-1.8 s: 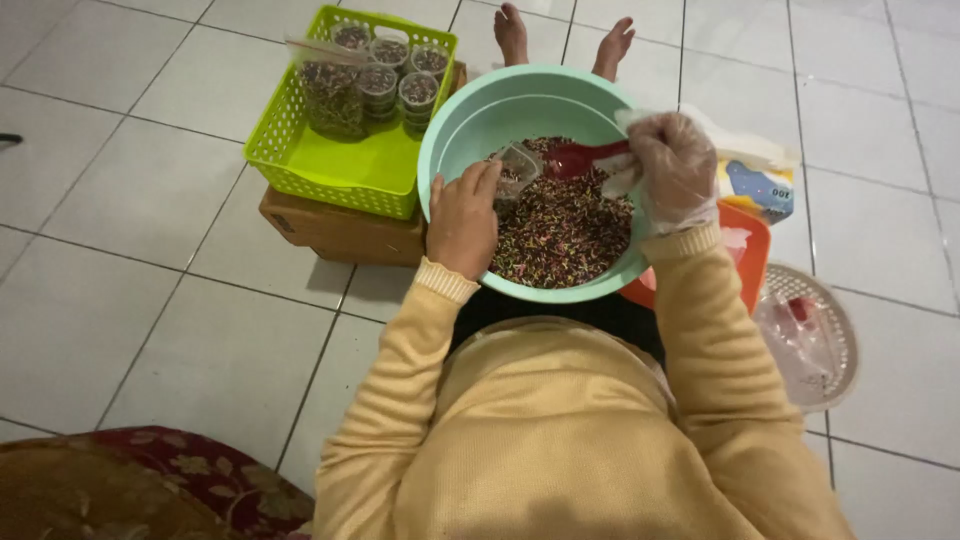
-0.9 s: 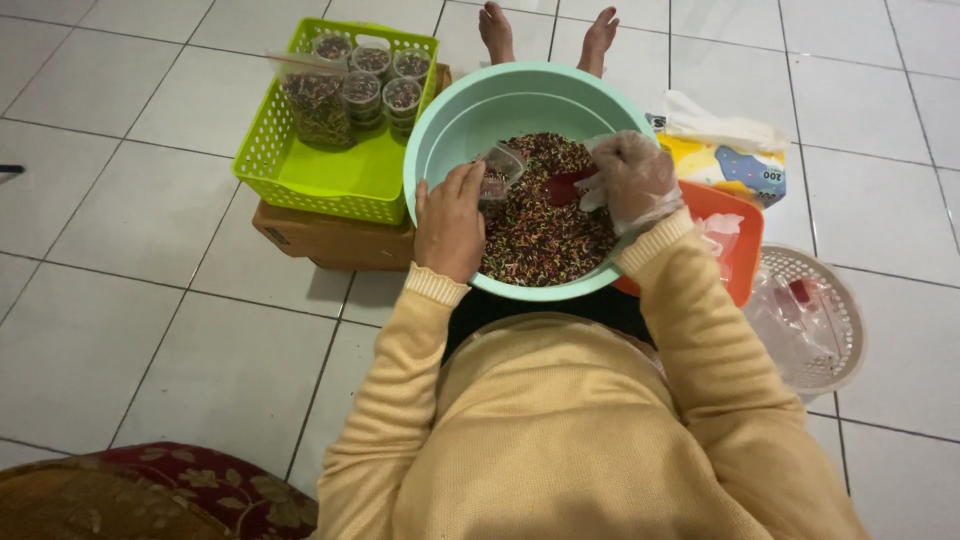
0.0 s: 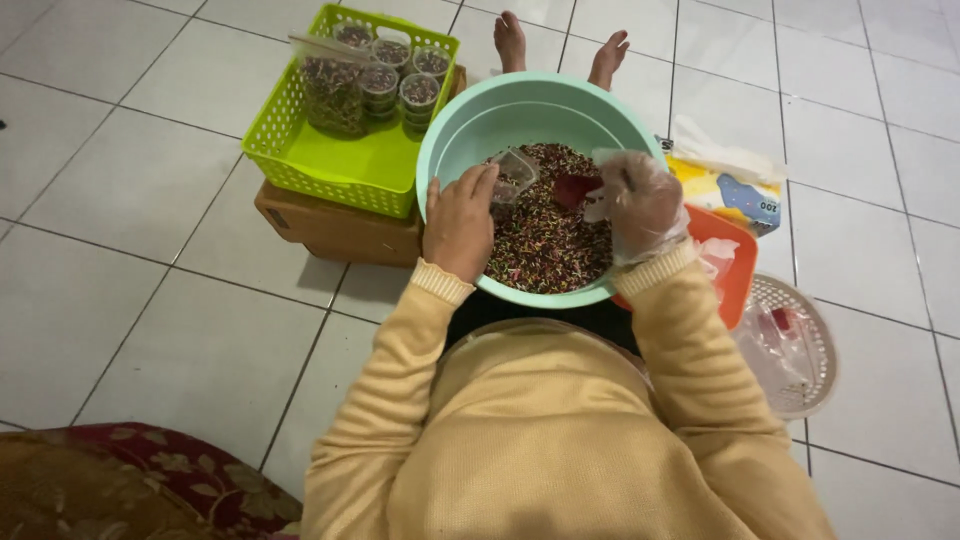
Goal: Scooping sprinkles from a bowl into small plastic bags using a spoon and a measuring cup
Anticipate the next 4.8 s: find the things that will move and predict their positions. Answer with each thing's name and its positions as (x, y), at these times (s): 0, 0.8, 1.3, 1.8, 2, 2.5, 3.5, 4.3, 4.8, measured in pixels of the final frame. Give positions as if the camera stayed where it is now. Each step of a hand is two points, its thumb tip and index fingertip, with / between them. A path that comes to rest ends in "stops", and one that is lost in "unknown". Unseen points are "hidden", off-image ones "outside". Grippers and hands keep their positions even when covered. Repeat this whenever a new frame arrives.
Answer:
red plastic spoon: (576, 189) (579, 143) (572, 182) (578, 178) (584, 149) (580, 160) (563, 146) (568, 191) (574, 141)
right hand: (597, 166)/(590, 168) (640, 122)/(633, 128) (607, 157)/(599, 150) (628, 155)/(619, 154) (646, 126)/(643, 127) (622, 144)/(610, 147) (612, 141)/(603, 141) (609, 173)/(602, 168) (629, 127)/(619, 130)

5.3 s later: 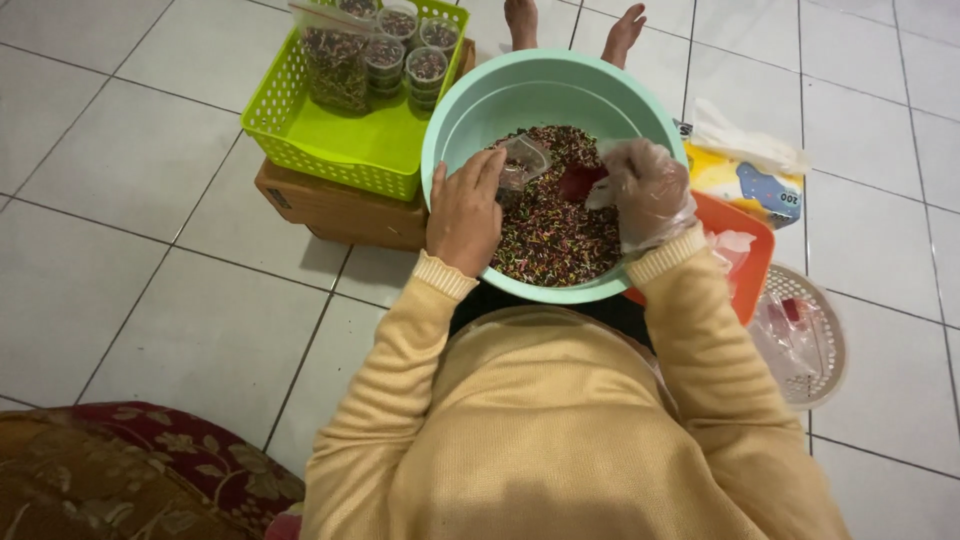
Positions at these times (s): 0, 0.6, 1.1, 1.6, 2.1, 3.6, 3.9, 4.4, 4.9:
red plastic spoon: (582, 181) (602, 149) (598, 154) (586, 183) (603, 131) (585, 174) (592, 137) (591, 182) (586, 188)
right hand: (602, 157)/(597, 161) (662, 127)/(655, 127) (641, 135)/(629, 139) (616, 159)/(612, 157) (656, 113)/(648, 116) (635, 146)/(631, 133) (644, 128)/(632, 122) (617, 159)/(609, 150) (623, 158)/(622, 156)

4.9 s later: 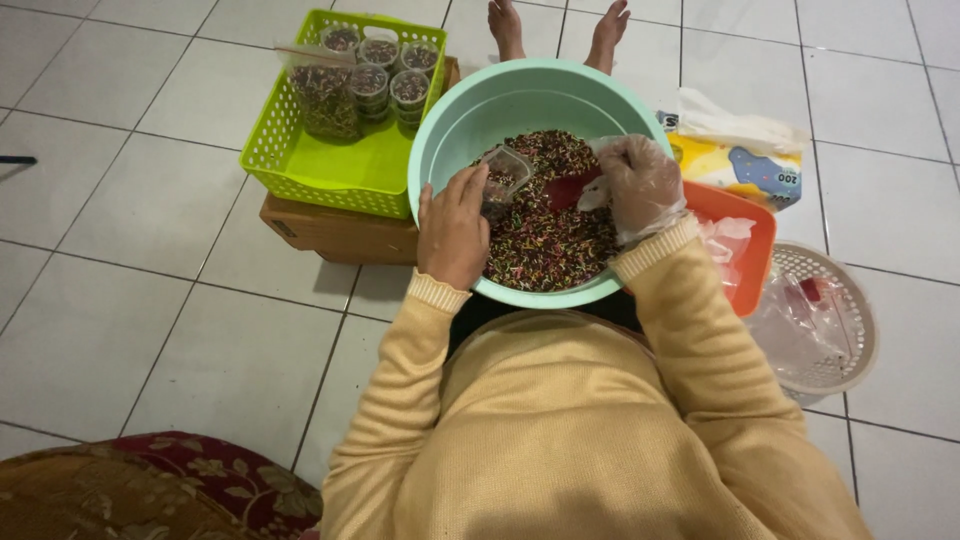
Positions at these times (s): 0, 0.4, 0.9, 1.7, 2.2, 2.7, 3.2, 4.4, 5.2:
red plastic spoon: (569, 191) (566, 177) (553, 141) (568, 187) (561, 180) (529, 150) (567, 181) (558, 141) (564, 193)
right hand: (601, 158)/(600, 156) (608, 147)/(606, 143) (599, 122)/(596, 108) (588, 191)/(590, 174) (591, 188)/(578, 175) (560, 152)/(558, 137) (577, 164)/(598, 156) (577, 144)/(594, 128) (587, 198)/(583, 188)

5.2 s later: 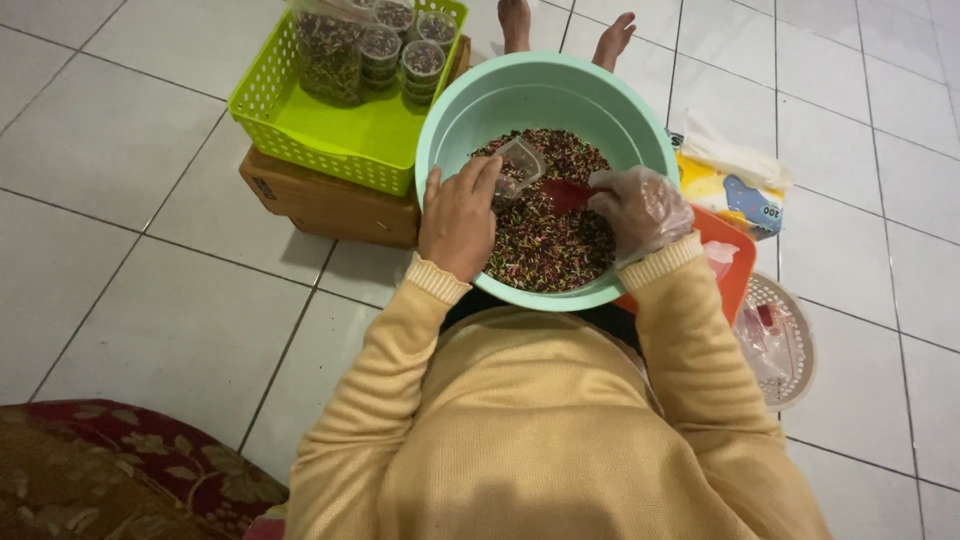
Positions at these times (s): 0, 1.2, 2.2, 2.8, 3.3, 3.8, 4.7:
red plastic spoon: (569, 193) (577, 189) (581, 152) (567, 185) (562, 187) (563, 153) (561, 193)
right hand: (591, 202)/(587, 191) (591, 190)/(620, 174) (597, 146)/(621, 140) (599, 179)/(596, 174) (581, 189)/(581, 180) (575, 158)/(592, 153) (578, 190)/(586, 178)

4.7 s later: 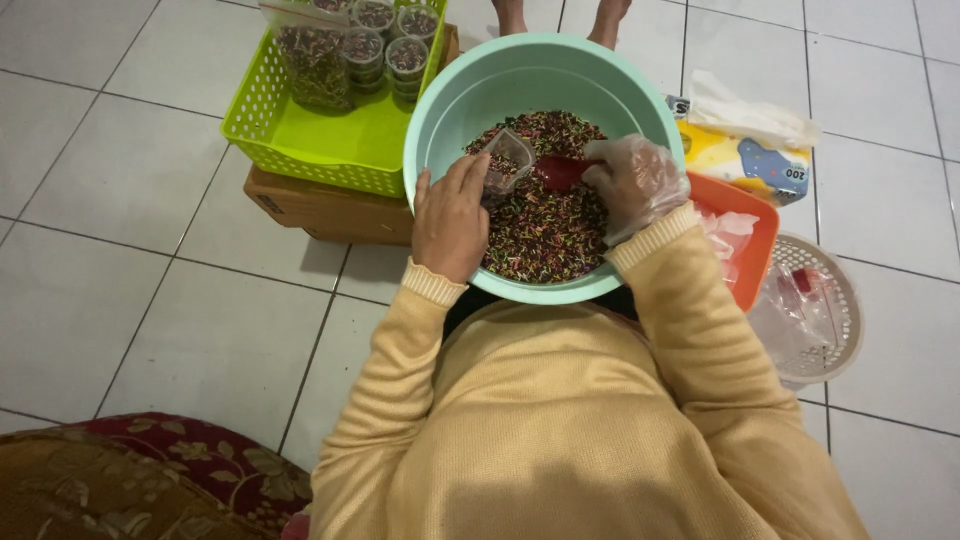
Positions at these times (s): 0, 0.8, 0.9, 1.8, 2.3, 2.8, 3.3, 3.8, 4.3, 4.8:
red plastic spoon: (562, 172) (563, 127) (573, 145) (569, 162) (565, 127) (579, 171) (564, 172) (559, 122) (565, 180) (556, 178)
left hand: (474, 205)/(485, 155) (473, 199)/(485, 156) (473, 198)/(484, 157) (478, 197)/(488, 156) (473, 196)/(488, 156) (476, 197)/(485, 154) (479, 197)/(488, 151) (475, 198)/(489, 152) (473, 191)/(481, 146) (460, 193)/(467, 142)
right hand: (580, 167)/(587, 154) (582, 145)/(605, 123) (589, 148)/(612, 133) (588, 162)/(592, 161) (588, 135)/(608, 120) (599, 164)/(607, 157) (594, 169)/(587, 156) (586, 135)/(597, 115) (579, 155)/(571, 152) (580, 177)/(577, 165)

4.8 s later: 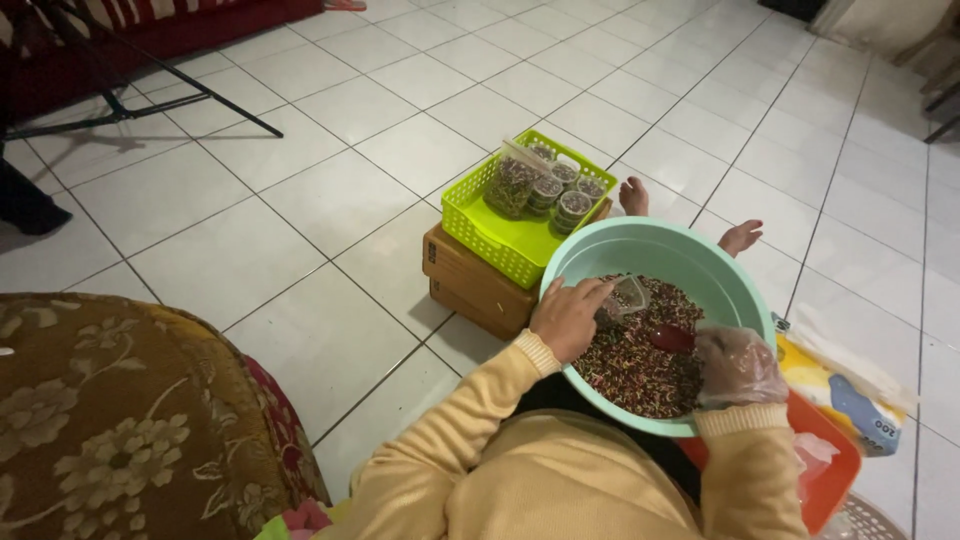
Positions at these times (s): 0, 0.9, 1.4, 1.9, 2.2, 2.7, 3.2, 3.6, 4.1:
small clear plastic bag: (622, 299) (625, 298) (627, 298) (624, 302) (627, 304) (615, 309) (627, 311) (631, 312) (623, 327)
left hand: (588, 317)/(611, 283) (591, 315)/(613, 284) (592, 320)/(617, 287) (598, 321)/(615, 304) (601, 323)/(618, 303) (576, 304)/(581, 287) (535, 369)/(532, 357) (571, 342)/(576, 344) (605, 358)/(612, 364)
right hand: (696, 346)/(695, 337) (705, 340)/(698, 334) (703, 347)/(702, 344) (691, 363)/(690, 348) (671, 326)/(664, 312) (643, 330)/(655, 326) (653, 337)/(658, 330) (663, 345)/(661, 338) (649, 350)/(657, 351)

